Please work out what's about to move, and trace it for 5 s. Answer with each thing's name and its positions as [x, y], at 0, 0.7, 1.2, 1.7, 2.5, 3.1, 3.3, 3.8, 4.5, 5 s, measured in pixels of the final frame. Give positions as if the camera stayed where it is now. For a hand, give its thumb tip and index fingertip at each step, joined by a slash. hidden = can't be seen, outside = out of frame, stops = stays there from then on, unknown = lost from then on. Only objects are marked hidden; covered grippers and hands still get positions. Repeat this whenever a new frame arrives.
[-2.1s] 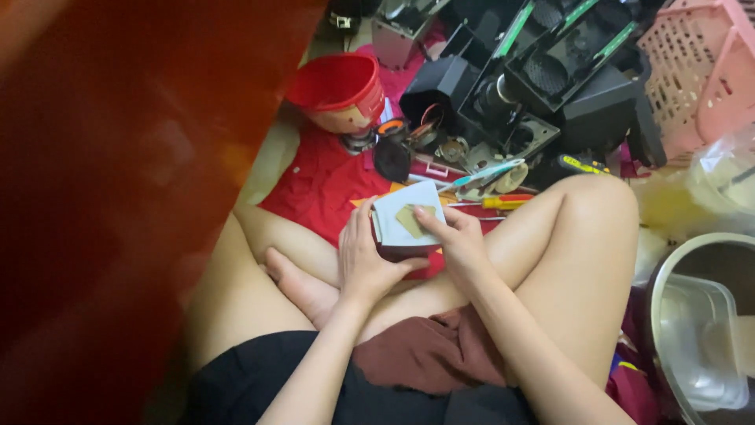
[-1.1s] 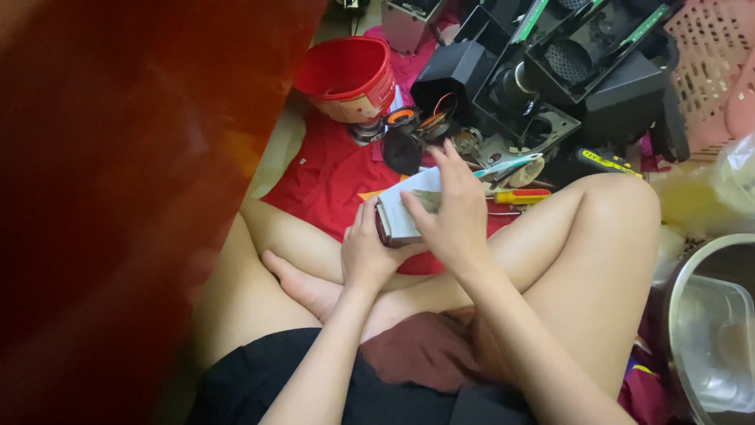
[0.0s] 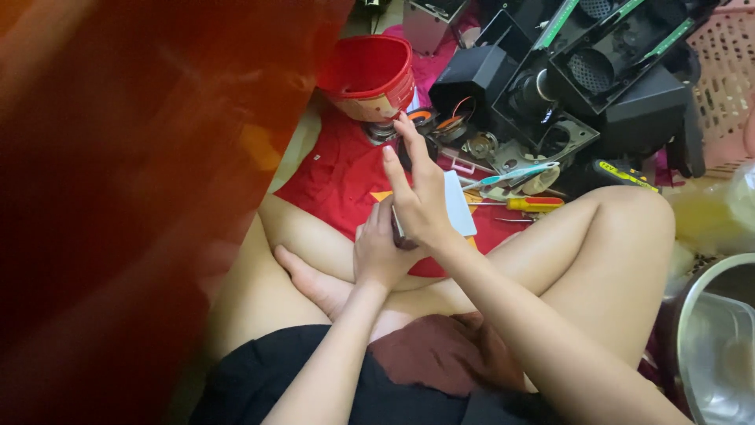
small white and dark speaker housing: [439, 210] [422, 215] [439, 210] [425, 215] [425, 215] [446, 210] [445, 208] [419, 209] [446, 208] [438, 215]
small tan piece of sandpaper: hidden hidden hidden hidden [431, 214] [410, 224] [403, 228] [385, 236] [421, 212] [447, 194]
left hand: [427, 251]/[399, 199] [432, 255]/[394, 197] [424, 249]/[397, 207] [440, 255]/[400, 199] [441, 255]/[402, 206] [437, 249]/[406, 214] [431, 243]/[406, 218] [432, 251]/[395, 202] [436, 250]/[404, 209] [451, 258]/[408, 199]
right hand: [387, 152]/[392, 119] [407, 150]/[418, 199] [382, 170]/[396, 208] [392, 140]/[400, 171] [419, 140]/[425, 170] [381, 159]/[388, 186] [365, 164]/[378, 189] [384, 199]/[402, 152] [366, 244]/[378, 225] [443, 171]/[455, 179]

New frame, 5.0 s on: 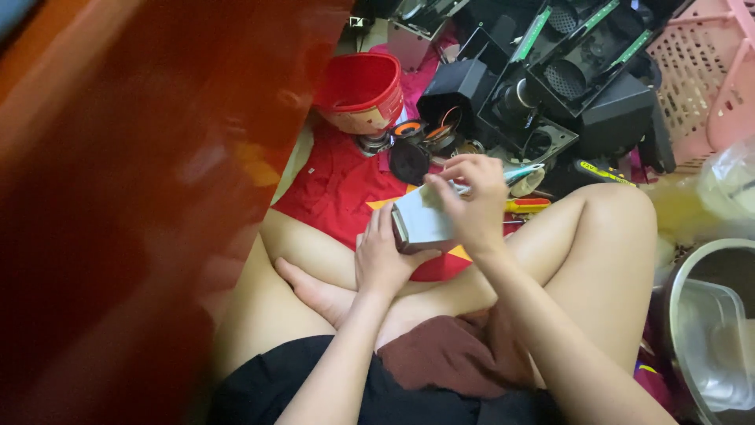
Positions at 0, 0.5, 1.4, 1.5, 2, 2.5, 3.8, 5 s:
small tan piece of sandpaper: [434, 197] [419, 207] [422, 204] [423, 202] [423, 204] [428, 199] [426, 204] [428, 205]
right hand: [429, 176]/[440, 183] [418, 187]/[430, 191] [420, 185]/[431, 191] [424, 185]/[433, 189] [419, 186]/[432, 191] [429, 179]/[436, 184] [428, 183]/[432, 184] [429, 185]/[434, 182]

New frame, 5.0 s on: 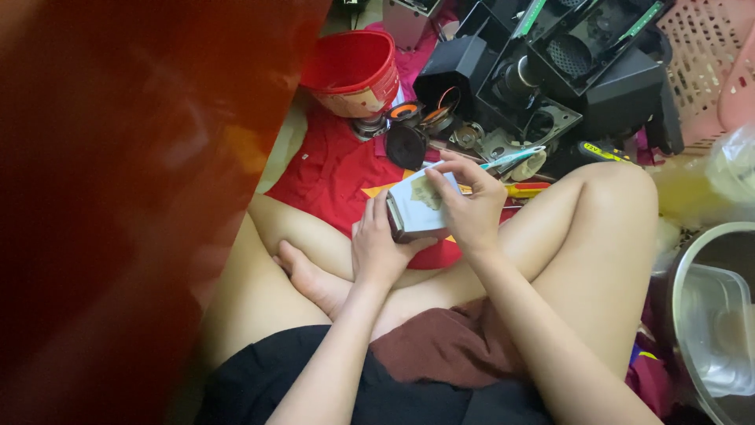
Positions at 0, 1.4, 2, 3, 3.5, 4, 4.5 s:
small tan piece of sandpaper: [427, 192] [454, 201] [446, 203] [452, 198] [462, 190] [448, 197] [438, 205]
right hand: [428, 172]/[433, 168] [470, 181]/[476, 162] [465, 182]/[471, 170] [472, 180]/[476, 167] [482, 169]/[487, 156] [467, 174]/[470, 162] [426, 198]/[446, 174]

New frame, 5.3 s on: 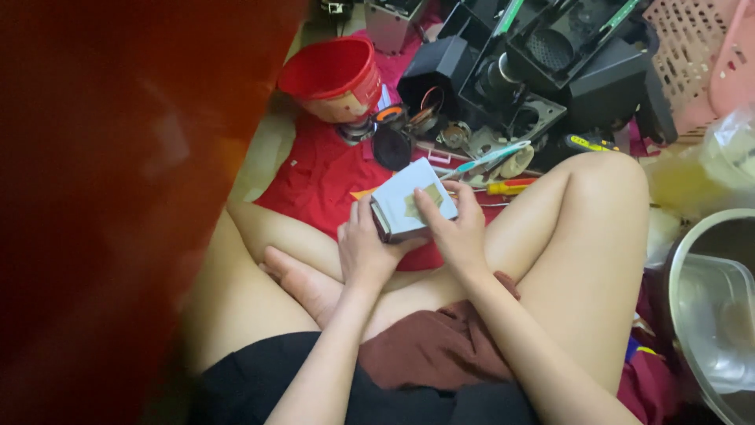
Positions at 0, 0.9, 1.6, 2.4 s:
small white and dark speaker housing: [413, 201] [400, 197] [395, 197] [393, 196]
small tan piece of sandpaper: [422, 203] [390, 231] [405, 212] [393, 228]
left hand: [428, 247]/[378, 199] [406, 235]/[367, 208] [417, 231]/[368, 203] [399, 229]/[364, 192]
right hand: [414, 192]/[437, 183] [375, 232]/[420, 202] [392, 206]/[419, 214] [390, 231]/[415, 194]

